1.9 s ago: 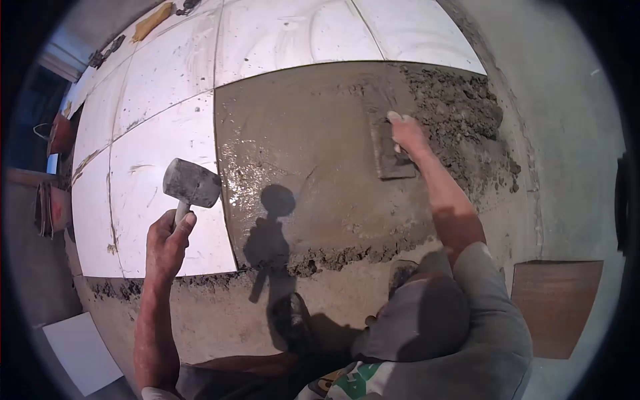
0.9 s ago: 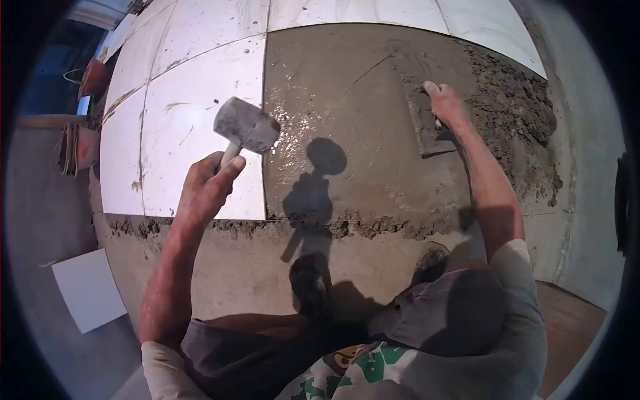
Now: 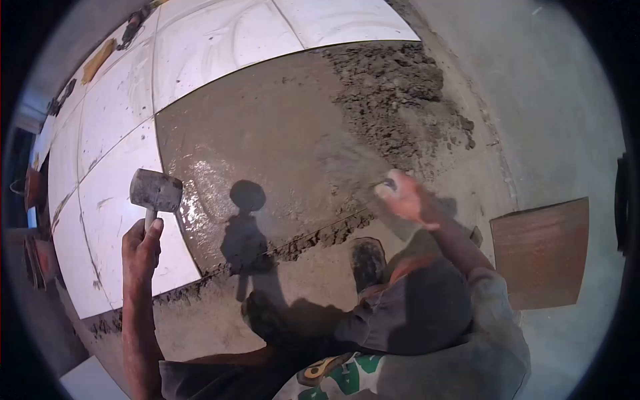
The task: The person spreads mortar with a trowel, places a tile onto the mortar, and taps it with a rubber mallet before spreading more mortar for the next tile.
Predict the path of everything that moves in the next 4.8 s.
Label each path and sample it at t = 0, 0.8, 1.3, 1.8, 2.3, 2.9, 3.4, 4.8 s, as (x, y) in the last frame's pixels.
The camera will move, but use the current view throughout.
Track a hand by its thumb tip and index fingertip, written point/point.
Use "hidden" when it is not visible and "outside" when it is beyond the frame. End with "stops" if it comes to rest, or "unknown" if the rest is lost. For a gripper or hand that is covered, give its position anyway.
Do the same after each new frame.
rubber mallet: (156, 192) (173, 164) (126, 193) (128, 207) (141, 217) (139, 214) (145, 218) (226, 152)
rectangular mortar trowel: (372, 185) (434, 160) (280, 220) (254, 230) (243, 218) (235, 194) (243, 141) (430, 153)
left hand: (158, 219)/(157, 238) (175, 191)/(172, 212) (136, 215)/(141, 235) (137, 230)/(142, 251) (148, 242)/(152, 261) (145, 239)/(149, 259) (149, 244)/(153, 260) (224, 173)/(213, 196)
right hand: (379, 191)/(389, 188) (437, 150)/(439, 152) (288, 220)/(298, 207) (254, 232)/(264, 216) (232, 206)/(243, 191) (227, 203)/(236, 187) (242, 133)/(258, 123) (430, 140)/(435, 152)

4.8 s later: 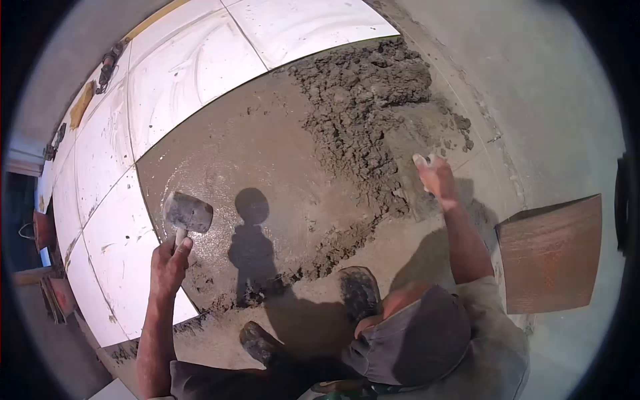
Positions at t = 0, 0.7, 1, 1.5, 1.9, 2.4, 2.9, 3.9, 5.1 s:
rubber mallet: (188, 214) (167, 235) (167, 233) (141, 245) (109, 234) (66, 225) (62, 220) (71, 214) (146, 135)
rectangular mortar trowel: (417, 170) (422, 169) (395, 158) (182, 147) (171, 151) (163, 155) (169, 188) (167, 187) (405, 96)
left hand: (188, 238)/(185, 256) (169, 258)/(171, 273) (169, 257)/(171, 270) (145, 269)/(152, 281) (115, 255)/(125, 264) (74, 246)/(87, 252) (67, 239)/(84, 235) (73, 229)/(92, 227) (148, 159)/(166, 172)
right hand: (415, 157)/(424, 167) (424, 160)/(434, 167) (398, 155)/(403, 162) (190, 169)/(198, 151) (176, 174)/(176, 161) (166, 185)/(168, 169) (166, 194)/(183, 191) (159, 193)/(178, 191) (407, 112)/(422, 109)

